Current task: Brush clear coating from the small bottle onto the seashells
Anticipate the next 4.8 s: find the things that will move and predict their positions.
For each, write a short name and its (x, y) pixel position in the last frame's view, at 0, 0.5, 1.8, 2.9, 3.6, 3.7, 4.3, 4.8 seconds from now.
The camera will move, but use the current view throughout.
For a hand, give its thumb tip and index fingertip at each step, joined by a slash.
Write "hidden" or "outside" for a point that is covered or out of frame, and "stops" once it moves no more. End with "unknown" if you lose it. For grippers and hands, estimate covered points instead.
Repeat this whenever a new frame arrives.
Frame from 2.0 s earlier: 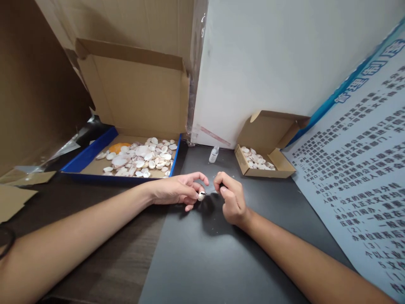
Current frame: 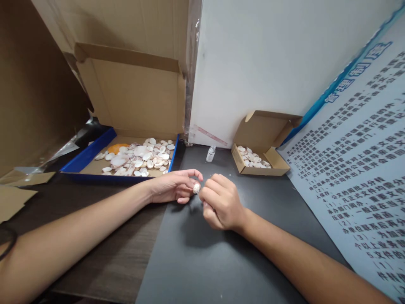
right hand: (205, 202)/(204, 208) (208, 197)/(206, 204) (209, 194)/(208, 200) (210, 193)/(208, 199) (208, 196)/(206, 202) (209, 195)/(207, 200) (206, 198)/(205, 203) (203, 199)/(202, 204)

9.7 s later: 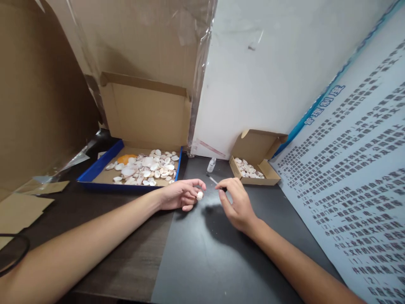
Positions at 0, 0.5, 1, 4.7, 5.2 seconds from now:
black-capped applicator brush: (218, 185) (238, 190) stops
left hand: (199, 198)/(204, 189) (195, 203)/(203, 196) (194, 205)/(203, 198) unknown
right hand: (221, 192)/(216, 192) (236, 193)/(241, 192) (233, 194)/(237, 185) outside unknown

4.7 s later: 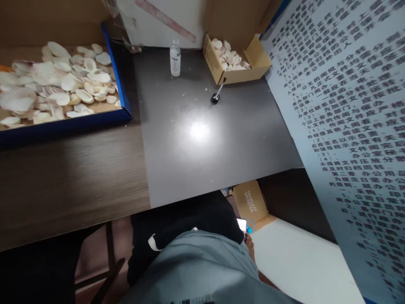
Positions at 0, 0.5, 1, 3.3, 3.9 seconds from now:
black-capped applicator brush: (218, 94) (218, 94) (218, 94) (179, 80) (177, 82)

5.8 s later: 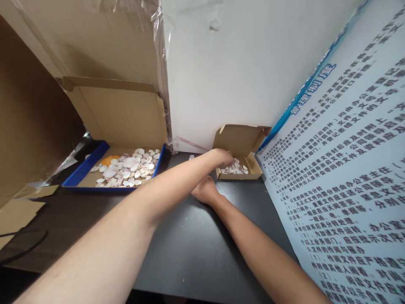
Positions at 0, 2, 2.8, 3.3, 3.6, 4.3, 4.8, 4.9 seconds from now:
black-capped applicator brush: hidden hidden hidden (194, 182) (202, 192) (197, 190) (191, 203) (194, 200)
small white seashell: hidden hidden hidden (186, 196) (181, 196) (179, 189) (179, 194) (179, 194)
left hand: (223, 168)/(229, 170) (225, 168)/(232, 168) (243, 188)/(248, 193) (185, 193)/(190, 198) (183, 196)/(186, 199) (185, 191)/(181, 190) (185, 196)/(180, 198) (184, 197)/(179, 198)

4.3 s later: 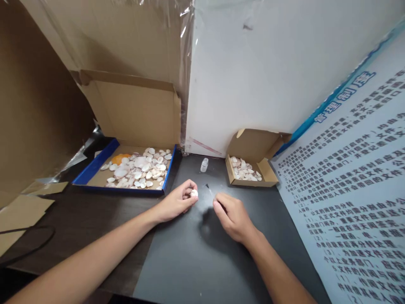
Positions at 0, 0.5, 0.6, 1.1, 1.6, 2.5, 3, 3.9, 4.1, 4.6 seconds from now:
black-capped applicator brush: (214, 196) (208, 209) (211, 207) (211, 208) (212, 208) (214, 207) (220, 200) (216, 204) stops
small white seashell: (194, 193) (194, 199) (194, 199) (193, 196) (201, 198) stops
left hand: (202, 196)/(196, 194) (202, 202)/(195, 203) (200, 202)/(194, 203) (197, 196)/(191, 200) (203, 201)/(199, 200) (202, 202)/(199, 203) (203, 200)/(198, 201) (203, 202)/(199, 203) stops
right hand: (213, 202)/(220, 213) (204, 210)/(216, 220) (205, 208)/(218, 219) (205, 209)/(219, 219) (207, 207)/(220, 218) (209, 205)/(222, 217) (213, 200)/(225, 214) (209, 205)/(222, 218) (209, 206)/(221, 219) (213, 207)/(223, 219)

